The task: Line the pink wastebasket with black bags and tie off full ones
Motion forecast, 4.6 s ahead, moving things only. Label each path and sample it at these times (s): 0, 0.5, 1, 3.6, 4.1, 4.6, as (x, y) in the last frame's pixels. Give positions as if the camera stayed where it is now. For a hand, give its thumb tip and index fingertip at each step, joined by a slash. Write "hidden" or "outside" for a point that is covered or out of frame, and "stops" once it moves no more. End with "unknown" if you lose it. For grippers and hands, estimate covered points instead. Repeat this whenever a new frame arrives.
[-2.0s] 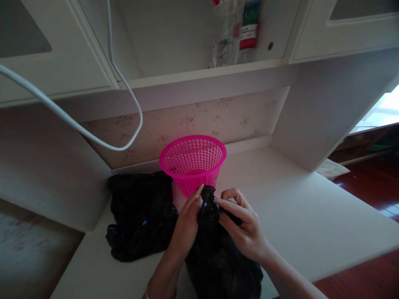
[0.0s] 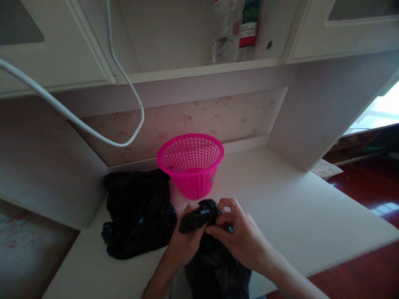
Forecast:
filled black trash bag: (216, 266) (221, 261) (221, 258) (271, 192) (275, 196) (275, 196)
empty black trash bag: (138, 213) (138, 213) (138, 213) (138, 213) (138, 213) (137, 229)
left hand: (205, 216)/(205, 217) (199, 238)/(219, 231) (200, 233)/(213, 229) (208, 277)/(211, 273) (176, 240)/(175, 228) (174, 261)/(177, 249)
right hand: (208, 226)/(208, 210) (220, 217)/(213, 211) (221, 233)/(210, 216) (267, 154)/(265, 156) (290, 171)/(303, 156) (201, 177)/(200, 164)

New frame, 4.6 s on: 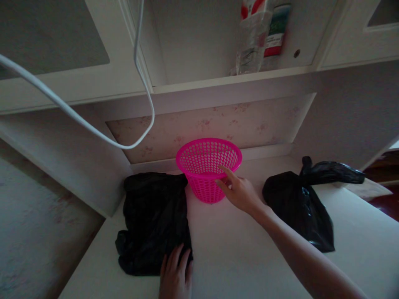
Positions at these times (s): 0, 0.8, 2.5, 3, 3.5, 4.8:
empty black trash bag: (155, 223) hidden (194, 252) (200, 261) (184, 254) (182, 83)

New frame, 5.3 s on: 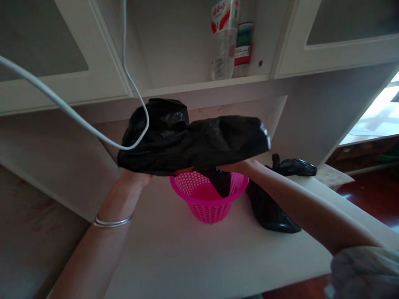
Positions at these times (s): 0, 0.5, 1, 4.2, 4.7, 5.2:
empty black trash bag: (190, 143) (202, 167) (206, 180) (201, 189) (189, 197) (192, 199)
right hand: (206, 161)/(200, 148) (230, 151)/(226, 138) (233, 159)/(225, 142) (228, 239)/(226, 222) (230, 250)/(201, 208) (209, 249)/(202, 234)

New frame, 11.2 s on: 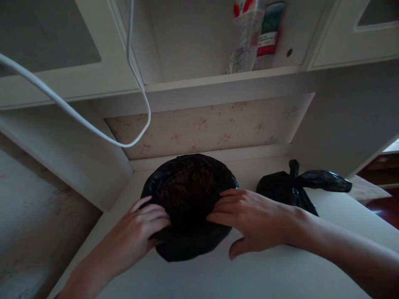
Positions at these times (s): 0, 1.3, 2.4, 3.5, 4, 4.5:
empty black trash bag: (190, 206) (189, 192) (194, 207) (189, 200) (197, 205) (198, 205)
left hand: (160, 230)/(170, 227) (207, 235)/(206, 225) (195, 255)/(201, 241) (199, 239)/(210, 224) (174, 232)/(191, 212) (191, 246)/(193, 228)
right hand: (229, 263)/(208, 222) (211, 223)/(218, 220) (236, 236)/(222, 219) (219, 224)/(223, 223) (235, 241)/(206, 214) (229, 261)/(205, 219)

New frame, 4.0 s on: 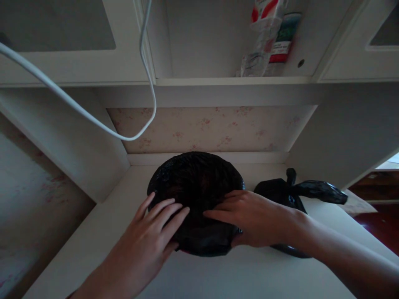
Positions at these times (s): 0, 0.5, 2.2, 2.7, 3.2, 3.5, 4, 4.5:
empty black trash bag: (196, 203) (198, 203) (197, 210) (198, 210) (208, 215) (208, 216) (206, 205) (204, 193)
pink plastic wastebasket: hidden hidden (196, 224) (198, 223) (207, 227) (207, 228) (204, 217) (209, 210)
left hand: (171, 228)/(190, 209) (188, 243)/(192, 225) unknown
right hand: (231, 241)/(205, 213) (225, 260)/(205, 217) (220, 237)/(215, 228) (219, 235)/(214, 222) (221, 233)/(224, 221) (224, 238)/(224, 228) (242, 230)/(254, 208) (246, 196)/(241, 198)

